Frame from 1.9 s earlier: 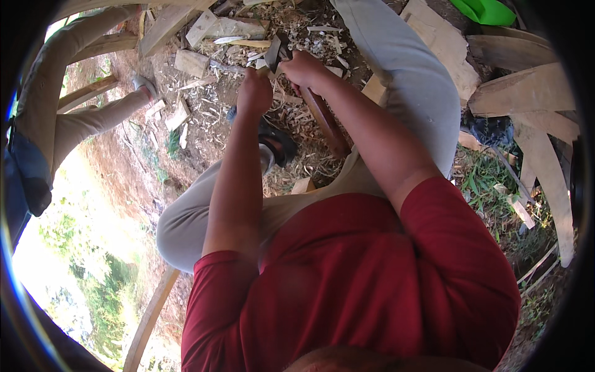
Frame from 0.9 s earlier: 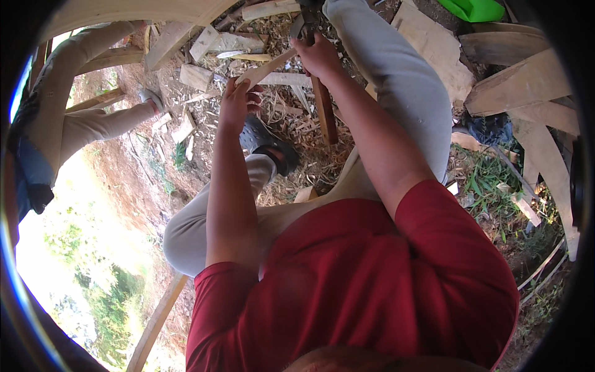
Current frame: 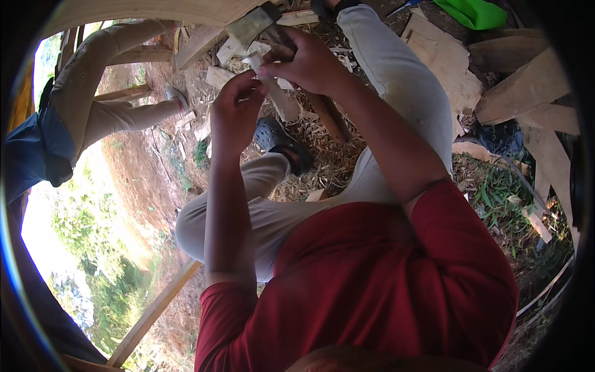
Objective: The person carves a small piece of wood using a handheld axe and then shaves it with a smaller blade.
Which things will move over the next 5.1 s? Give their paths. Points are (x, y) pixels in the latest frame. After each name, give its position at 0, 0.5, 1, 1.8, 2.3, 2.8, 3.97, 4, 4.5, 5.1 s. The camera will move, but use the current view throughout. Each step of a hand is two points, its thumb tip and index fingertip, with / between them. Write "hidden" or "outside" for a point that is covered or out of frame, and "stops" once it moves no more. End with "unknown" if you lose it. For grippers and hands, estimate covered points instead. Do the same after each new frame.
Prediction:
hand axe with wooden handle: (299, 79) (325, 95) (322, 109) (320, 116) (331, 109) (335, 114) (332, 108) stops
small pale wooden stick: (272, 86) (278, 78) (286, 90) (285, 93) (289, 88) (287, 86) (289, 86) stops
left hand: (263, 90)/(255, 77) (272, 86)/(264, 80) (280, 92)/(276, 93) (282, 93)/(279, 97) (284, 92)/(281, 94) (285, 91)/(282, 93) stops
right hand: (263, 68)/(268, 43) (291, 65)/(294, 52) (296, 86)/(300, 76) (298, 95)/(297, 85) (299, 85)/(301, 77) (301, 90)/(305, 84) (301, 86)/(305, 79) (301, 85)/(305, 79) (294, 83)/(298, 78) (297, 87)/(299, 82)

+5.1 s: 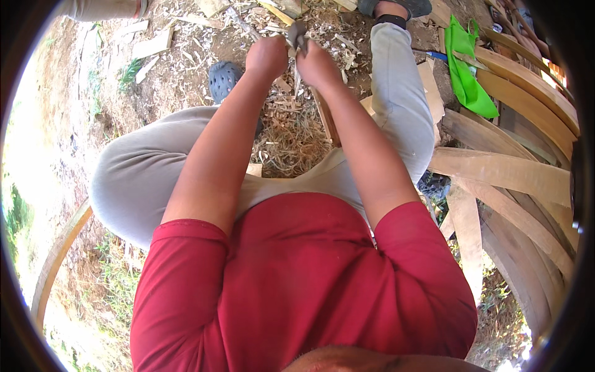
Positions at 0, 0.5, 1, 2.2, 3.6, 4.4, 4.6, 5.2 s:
hand axe with wooden handle: (316, 93) (316, 90) (316, 95) (325, 88) (317, 89) (322, 91) (328, 86) (317, 91)

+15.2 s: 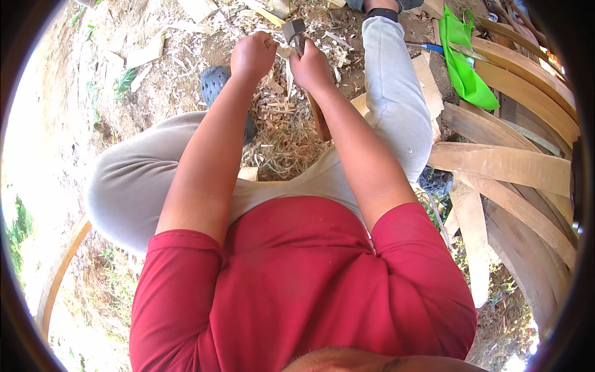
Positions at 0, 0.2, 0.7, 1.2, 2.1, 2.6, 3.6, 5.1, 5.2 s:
hand axe with wooden handle: (311, 94) (312, 93) (320, 86) (311, 91) (309, 88) (312, 91) (328, 88) (306, 97) (308, 96)
small pale wooden stick: (283, 51) (287, 53) (286, 53) (261, 55) (266, 56) (267, 55) (286, 52) (277, 51) (280, 48)
left hand: (275, 44)/(267, 41) (280, 45)/(274, 42) (270, 43)/(263, 42) (240, 53)/(238, 60) (250, 56)/(247, 57) (255, 52)/(252, 52) (265, 44)/(255, 43) (275, 40)/(266, 43) (276, 40)/(268, 42)
right hand: (293, 56)/(297, 51) (296, 56)/(298, 53) (305, 48)/(307, 48) (293, 52)/(296, 55) (294, 48)/(299, 50) (295, 57)/(298, 56) (315, 46)/(316, 49) (287, 54)/(292, 51) (288, 51)/(293, 49)

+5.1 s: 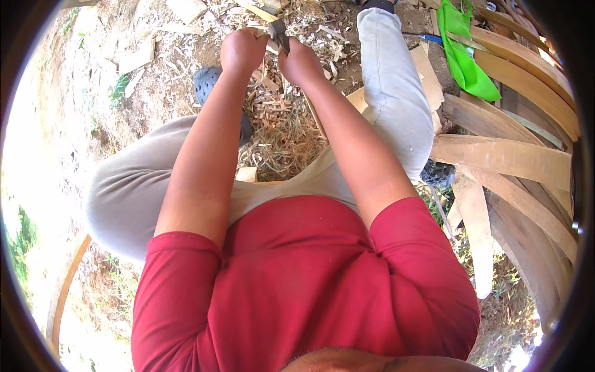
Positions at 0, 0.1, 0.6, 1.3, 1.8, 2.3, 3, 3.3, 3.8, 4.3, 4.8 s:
small pale wooden stick: (271, 47) (275, 44) (277, 43) (279, 47) (274, 45) (276, 46) (286, 42) (282, 49) (281, 49) stops
left hand: (269, 36)/(260, 40) (270, 36)/(262, 39) (270, 38)/(264, 39) (275, 39)/(267, 40) (270, 37)/(260, 40) (273, 39)/(264, 38) (274, 44)/(281, 39) (273, 45)/(280, 40) (274, 43)/(275, 38) (271, 42)/(271, 41) (269, 39)/(263, 41)
right hand: (282, 50)/(287, 47) (283, 47)/(288, 45) (285, 45)/(289, 44) (290, 43)/(296, 43) (286, 49)/(292, 45) (282, 49)/(287, 39) (294, 45)/(297, 43) (294, 47)/(298, 46) (291, 45)/(296, 45) (289, 48)/(294, 48) (286, 48)/(291, 46)

